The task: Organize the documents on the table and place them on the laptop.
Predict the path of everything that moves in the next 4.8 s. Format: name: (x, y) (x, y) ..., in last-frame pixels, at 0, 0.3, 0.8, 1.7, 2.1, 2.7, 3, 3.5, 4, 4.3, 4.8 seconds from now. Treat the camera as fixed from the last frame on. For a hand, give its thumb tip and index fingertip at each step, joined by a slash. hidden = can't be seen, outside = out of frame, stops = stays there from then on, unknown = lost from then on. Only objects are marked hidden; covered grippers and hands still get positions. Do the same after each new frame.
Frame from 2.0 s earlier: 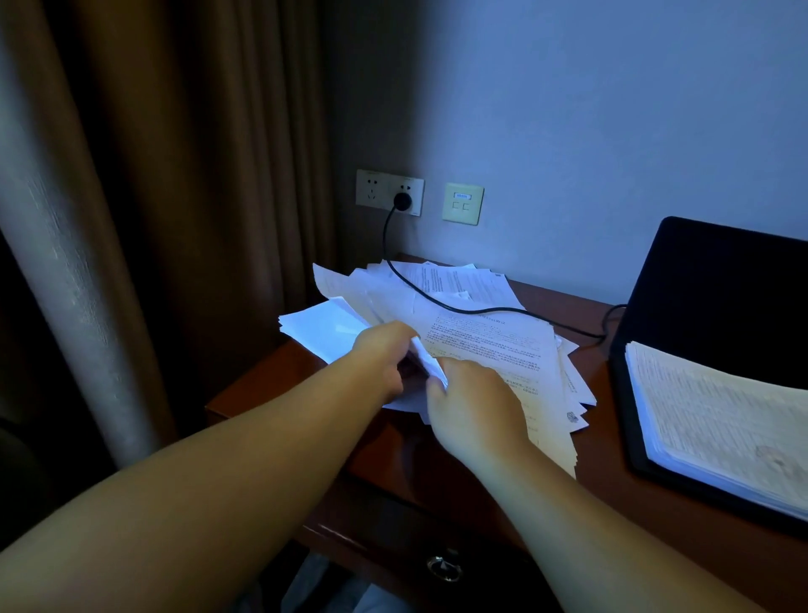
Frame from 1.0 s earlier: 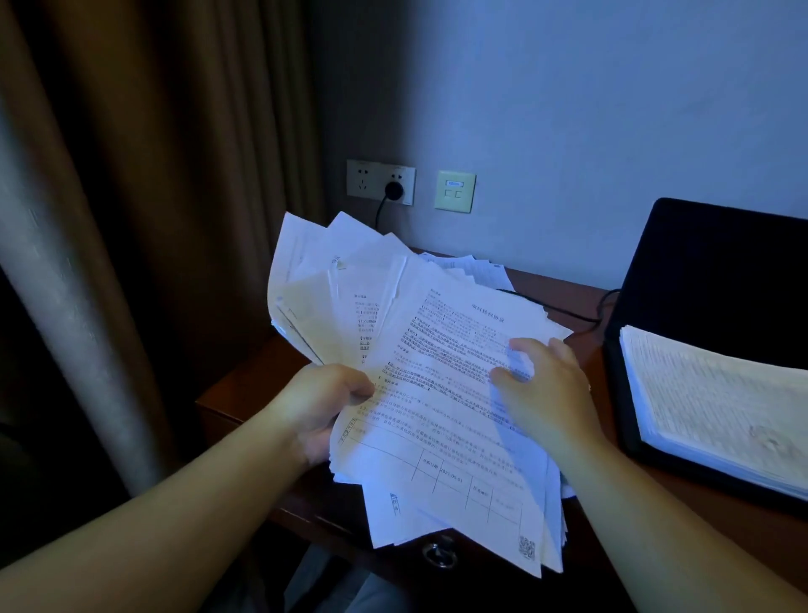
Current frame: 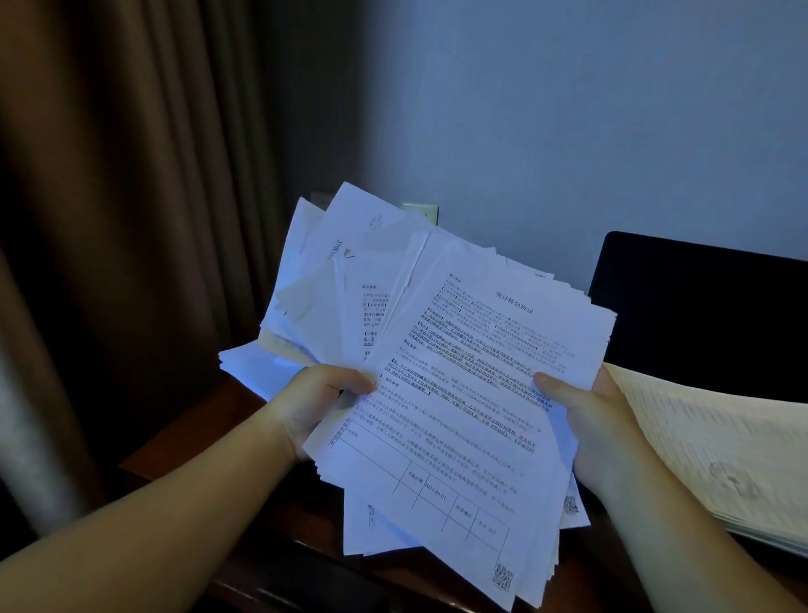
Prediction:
thick bunch of printed white documents: (448, 392) (464, 387) (484, 381) (491, 387) (492, 390) (483, 398) (479, 408) (482, 405) (482, 394) (469, 397) (466, 401)
left hand: (370, 402)/(386, 384) (394, 378)/(417, 371) (413, 370)/(434, 368) (405, 375)/(415, 357) (393, 385)/(407, 372) (382, 366)/(390, 351) (400, 372)/(407, 359) (400, 376)/(413, 363) (396, 369)/(402, 352) (388, 363)/(401, 344) (391, 358)/(419, 340)
right hand: (530, 381)/(537, 347) (546, 369)/(560, 333) (569, 356)/(589, 339) (598, 360)/(598, 349) (605, 367)/(603, 356) (566, 381)/(561, 357) (558, 383)/(549, 366) (562, 376)/(557, 354) (576, 374)/(574, 354) (560, 389)/(556, 364) (538, 394)/(521, 368)

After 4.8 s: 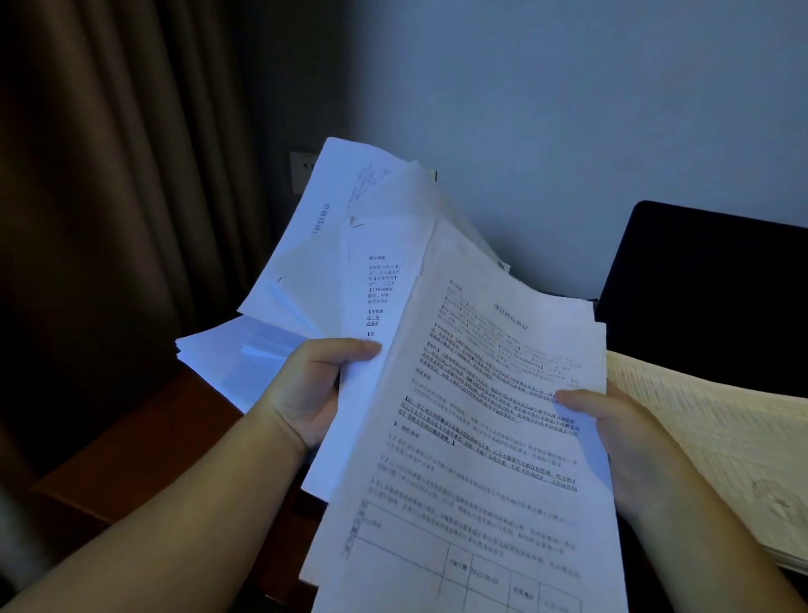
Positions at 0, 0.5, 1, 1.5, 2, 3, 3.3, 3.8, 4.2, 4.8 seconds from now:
thick bunch of printed white documents: (467, 404) (461, 398) (478, 396) (475, 397) (472, 406) (493, 383) (484, 388) (474, 400) (476, 402) (469, 396)
left hand: (378, 354)/(412, 331) (378, 347)/(406, 330) (373, 345)/(410, 327) (386, 358)/(405, 352) (388, 351)/(404, 350) (378, 340)/(390, 339) (370, 332)/(388, 330) (369, 327)/(390, 329) (364, 318)/(398, 328) (368, 354)/(378, 348)
right hand: (551, 396)/(531, 363) (553, 391)/(539, 365) (570, 380)/(558, 350) (562, 385)/(559, 358) (559, 392)/(553, 360) (584, 376)/(588, 347) (571, 385)/(570, 353) (562, 388)/(561, 354) (567, 389)/(570, 355) (556, 388)/(557, 356)

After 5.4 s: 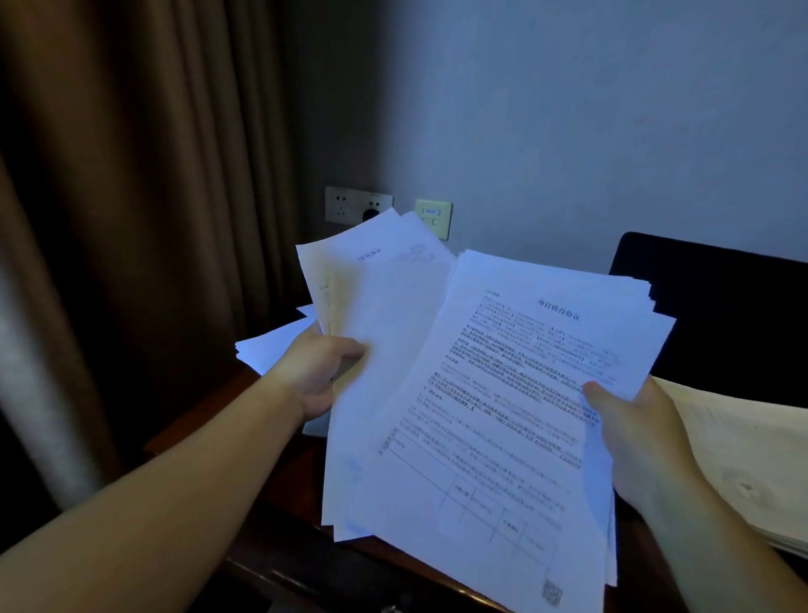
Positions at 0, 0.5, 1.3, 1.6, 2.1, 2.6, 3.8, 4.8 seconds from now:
thick bunch of printed white documents: (480, 404) (494, 422) (501, 430) (493, 446) (489, 425) (464, 422) (472, 401) (466, 407)
left hand: (362, 358)/(368, 329) (418, 356)/(408, 343) (405, 351)/(413, 337) (416, 364)/(414, 350) (399, 348)/(398, 342) (377, 342)/(373, 330) (359, 304)/(362, 289) (380, 334)/(390, 321)
right hand: (585, 386)/(580, 363) (599, 417)/(595, 389) (597, 425)/(593, 402) (576, 431)/(570, 406) (589, 411)/(590, 397) (530, 421)/(529, 403) (563, 427)/(569, 410) (533, 427)/(541, 393)

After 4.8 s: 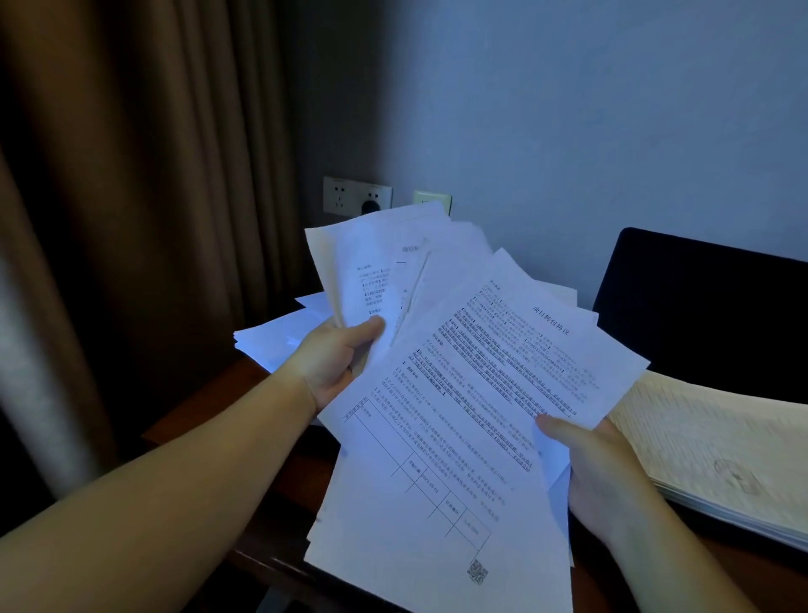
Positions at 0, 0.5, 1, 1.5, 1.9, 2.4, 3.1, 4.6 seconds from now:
thick bunch of printed white documents: (465, 398) (477, 400) (475, 400) (479, 392) (484, 392) (506, 364) (537, 312) (568, 332)
left hand: (381, 325)/(390, 312) (393, 335)/(393, 314) (365, 296)/(380, 297) (385, 325)/(407, 317) (388, 292)/(410, 299) (438, 335)/(437, 310) (459, 308)/(432, 252) (529, 219)/(478, 95)
right hand: (531, 418)/(539, 385) (540, 411)/(545, 377) (554, 412)/(563, 380) (553, 413)/(546, 370) (555, 414)/(550, 379) (563, 368)/(572, 330) (589, 320)/(609, 285) (644, 319)/(646, 293)

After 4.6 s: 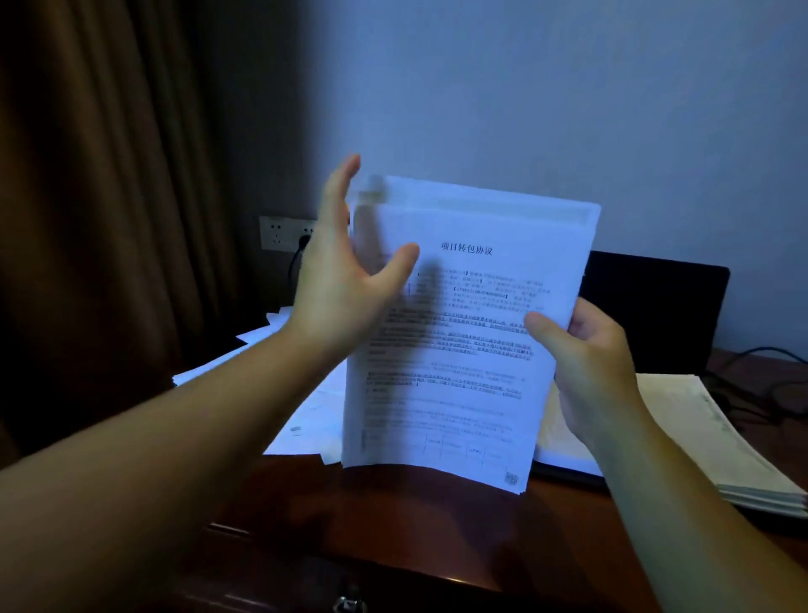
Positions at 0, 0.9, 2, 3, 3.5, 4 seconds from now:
thick bunch of printed white documents: (461, 335) (452, 346) (491, 341) (653, 380) (636, 398) (625, 396)
left hand: (414, 248)/(358, 155) (399, 290)/(368, 241) (411, 405)/(419, 385) (545, 386)/(548, 381) (539, 403)/(539, 402) (531, 408)/(534, 410)
right hand: (522, 318)/(521, 296) (530, 292)/(563, 247) (529, 393)/(508, 386) (620, 411)/(603, 403) (608, 416)/(592, 415) (603, 397)/(575, 432)

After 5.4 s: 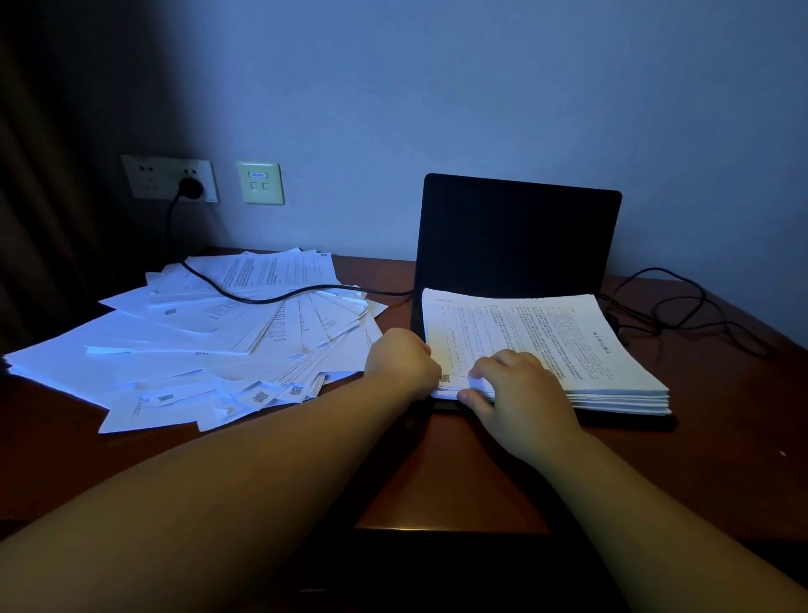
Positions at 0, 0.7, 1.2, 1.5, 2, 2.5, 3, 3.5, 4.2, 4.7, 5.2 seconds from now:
thick bunch of printed white documents: (528, 341) (543, 347) (482, 310) stops
thin bunch of printed white documents: (250, 321) (250, 321) (250, 321) (250, 321) (264, 321) (238, 326) (242, 331) (226, 302) (198, 279) (213, 261) (212, 265)
left hand: (435, 367)/(424, 354) (396, 334)/(391, 305) (258, 314)/(237, 269) (202, 295)/(191, 271) (110, 287)/(95, 266) (84, 290)/(85, 284) (98, 296)/(94, 286) (159, 297)/(156, 268) (116, 233)/(121, 187) (172, 266)/(137, 195) (134, 255)/(118, 167)
right hand: (455, 386)/(469, 369) (404, 367)/(411, 344) (287, 330)/(308, 257) (261, 314)/(270, 275) (165, 326)/(170, 288) (129, 323)/(161, 301) (164, 296)/(156, 294) (153, 257)/(142, 263) (117, 225)/(73, 197) (160, 183)/(115, 119) (250, 231)/(273, 197)

